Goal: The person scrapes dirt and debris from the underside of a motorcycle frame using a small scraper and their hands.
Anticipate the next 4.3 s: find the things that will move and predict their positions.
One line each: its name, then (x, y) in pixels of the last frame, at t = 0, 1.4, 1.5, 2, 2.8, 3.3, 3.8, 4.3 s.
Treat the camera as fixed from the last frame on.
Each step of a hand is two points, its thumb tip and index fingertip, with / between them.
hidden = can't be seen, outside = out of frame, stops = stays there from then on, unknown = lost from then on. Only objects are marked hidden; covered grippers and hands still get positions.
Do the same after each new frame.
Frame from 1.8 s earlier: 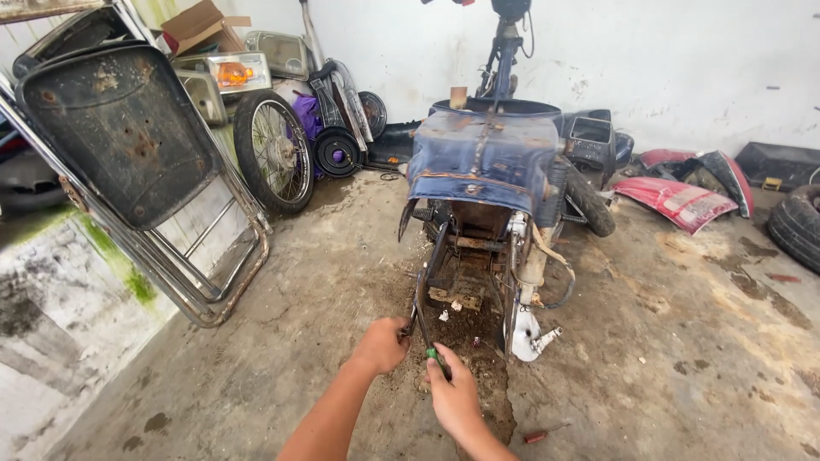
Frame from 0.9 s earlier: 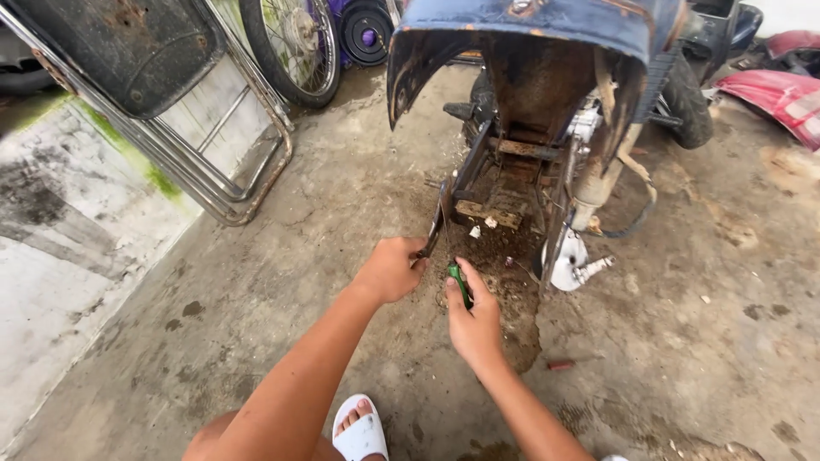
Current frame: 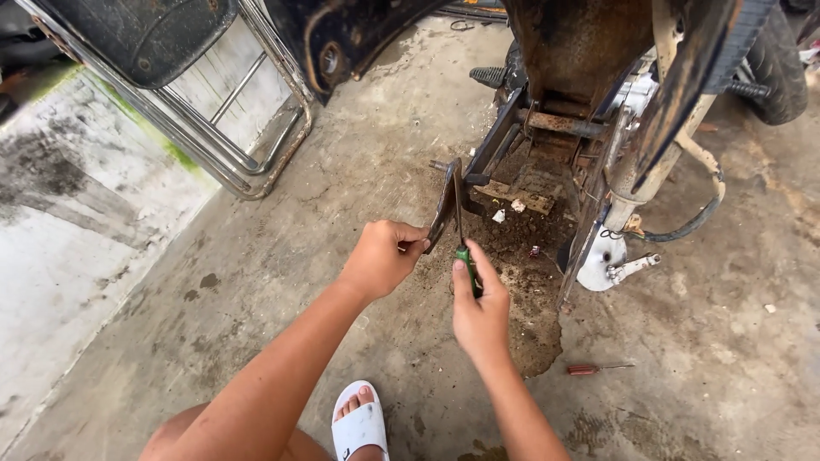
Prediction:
green-handled scraper: (463, 246) (467, 219) (461, 222) (456, 221) (453, 231) (457, 230) stops
left hand: (421, 242)/(435, 236) (428, 246)/(440, 247) (431, 246)/(444, 245) (427, 241)/(430, 254) (431, 259)/(430, 256) (428, 241)/(431, 245) (425, 243)/(432, 252) (426, 239)/(430, 245)
right hand: (458, 268)/(463, 240) (473, 228)/(478, 216) (463, 233)/(469, 221) (455, 225)/(471, 219) (451, 235)/(467, 226) (459, 234)/(473, 226) (467, 229)/(478, 220) (463, 240)/(471, 230)

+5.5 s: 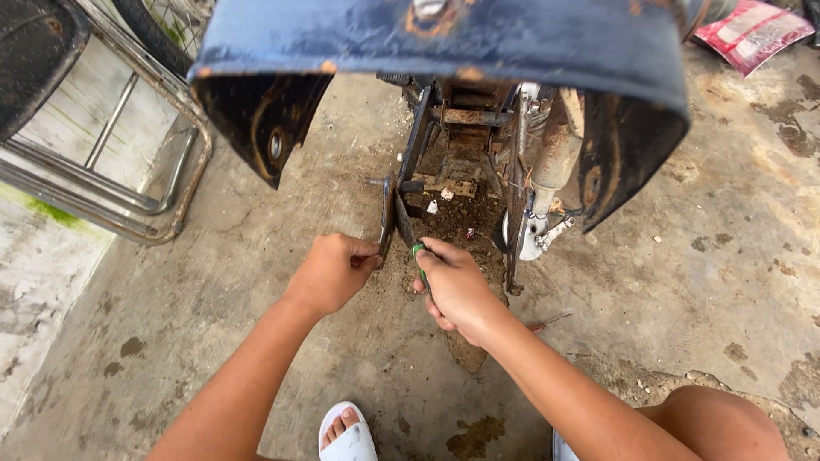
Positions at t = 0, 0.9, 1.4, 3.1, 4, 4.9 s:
right hand: (423, 259)/(422, 247) (411, 256)/(418, 242) (410, 254)/(416, 241) (404, 267)/(411, 240) stops

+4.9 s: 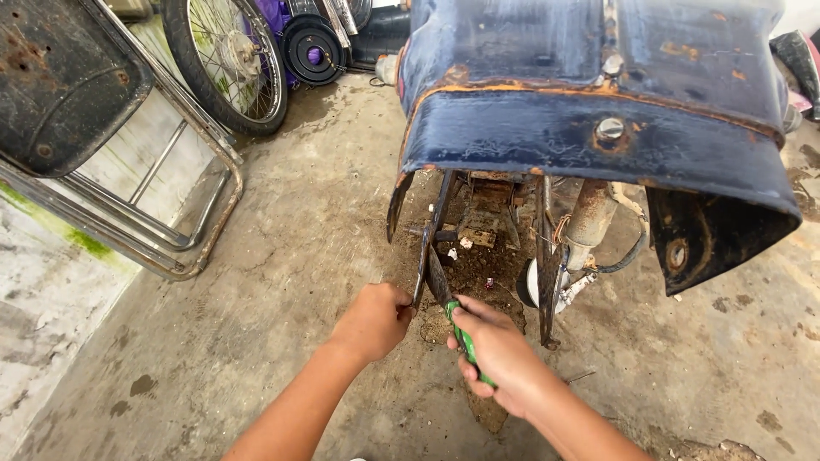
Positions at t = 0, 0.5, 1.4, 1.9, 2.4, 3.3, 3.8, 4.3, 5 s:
green-handled scraper: (450, 306) (448, 297) (462, 286) (451, 291) (459, 300) (482, 306) (496, 309) (483, 295) (466, 298)
left hand: (406, 312)/(400, 333) (400, 311)/(392, 330) (402, 308)/(392, 322) (404, 315)/(403, 333) (403, 311)/(394, 325) (395, 318)/(397, 312) (402, 316)/(385, 325) stops
right hand: (455, 322)/(458, 294) (451, 316)/(456, 287) (454, 275)/(468, 263) (452, 326)/(451, 291) (462, 335)/(456, 292) (478, 326)/(464, 327) (497, 313)/(529, 330) (495, 315)/(523, 324) (474, 330)/(449, 303)

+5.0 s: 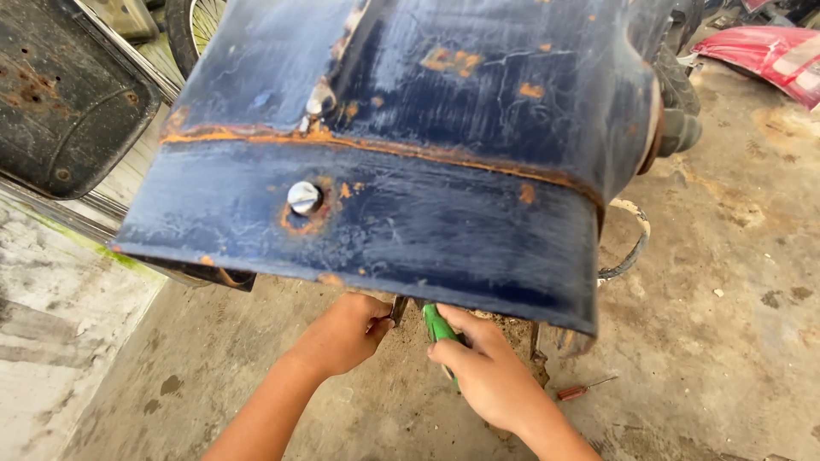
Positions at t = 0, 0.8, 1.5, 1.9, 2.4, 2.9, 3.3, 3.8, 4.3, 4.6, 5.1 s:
green-handled scraper: (430, 311) (408, 353) (409, 366) (413, 339) (411, 348) (406, 340) (398, 355) (406, 338) (409, 334) (413, 333) (413, 327)
left hand: (383, 321)/(365, 335) (388, 321)/(393, 333) (379, 325)/(365, 348) (385, 321)/(377, 350) (379, 321)/(372, 346) (379, 324)/(360, 348) (381, 324)/(389, 345) (382, 325)/(384, 348) (382, 323)/(393, 323) (382, 321)/(361, 343) (385, 321)/(365, 345)
right hand: (434, 347)/(417, 316) (397, 397)/(419, 341) (408, 390)/(417, 352) (415, 357)/(422, 322) (409, 371)/(418, 335) (402, 366)/(414, 330) (395, 380)/(404, 343) (402, 362)/(410, 329) (404, 356)/(417, 324) (413, 353)/(420, 320) (409, 347)/(420, 315)

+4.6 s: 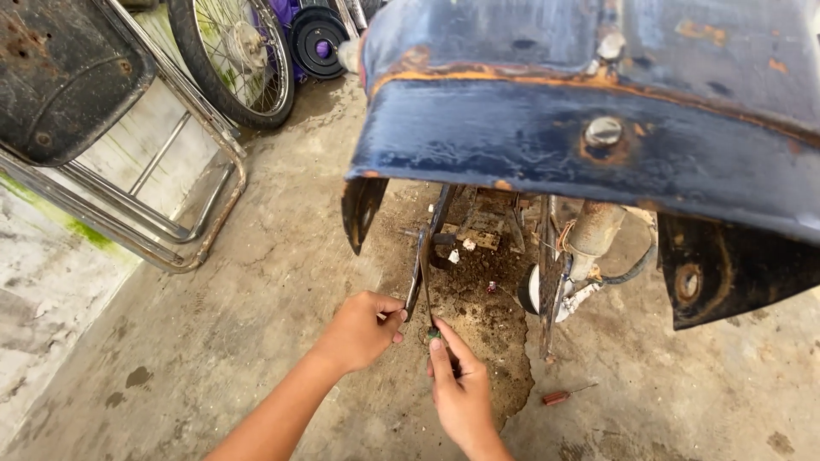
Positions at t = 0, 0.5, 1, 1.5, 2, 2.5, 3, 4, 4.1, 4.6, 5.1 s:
green-handled scraper: (432, 328) (434, 321) (462, 292) (445, 298) (453, 290) (464, 285) (456, 297) (452, 307) (454, 307) (471, 331) (470, 314)
left hand: (402, 314)/(383, 336) (405, 315)/(387, 338) (404, 313)/(383, 334) (407, 313)/(381, 333) (404, 319)/(380, 339) (406, 315)/(391, 343) (406, 313)/(393, 347) (403, 319)/(407, 334) (406, 318)/(413, 325) (401, 320)/(393, 339) (405, 320)/(390, 343)
right hand: (433, 348)/(437, 316) (432, 341)/(440, 310) (473, 307)/(468, 273) (450, 312)/(447, 279) (464, 306)/(458, 273) (476, 300)/(465, 268) (464, 308)/(456, 278) (454, 325)/(454, 294) (452, 323)/(453, 293) (471, 317)/(465, 323) (469, 298)/(467, 345)

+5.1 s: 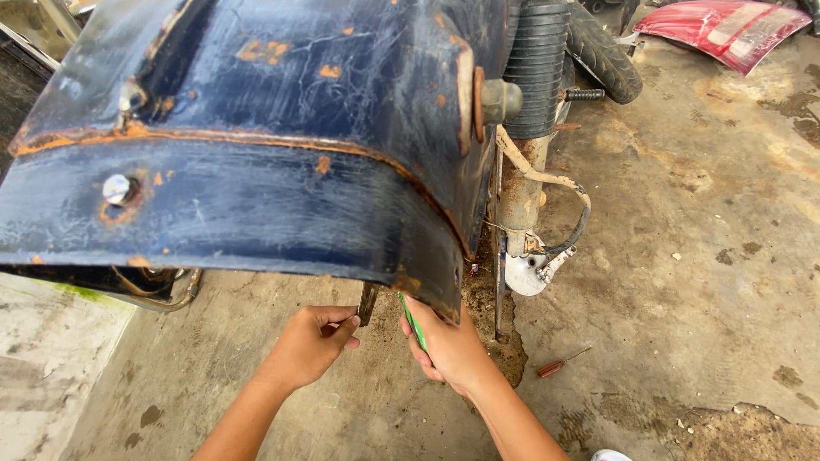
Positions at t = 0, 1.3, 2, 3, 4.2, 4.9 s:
green-handled scraper: (406, 307) (394, 284) (395, 293) (396, 292) (397, 281) (392, 279)
left hand: (358, 321)/(342, 346) (358, 320)/(338, 347) (358, 319)/(331, 339) (360, 319)/(331, 337) (357, 325)/(371, 316) (355, 322)/(343, 347)
right hand: (403, 292)/(406, 338) (401, 295)/(401, 266) (402, 300)/(401, 276) (401, 297)/(400, 272) (406, 281)/(401, 272) (396, 285)/(395, 262)

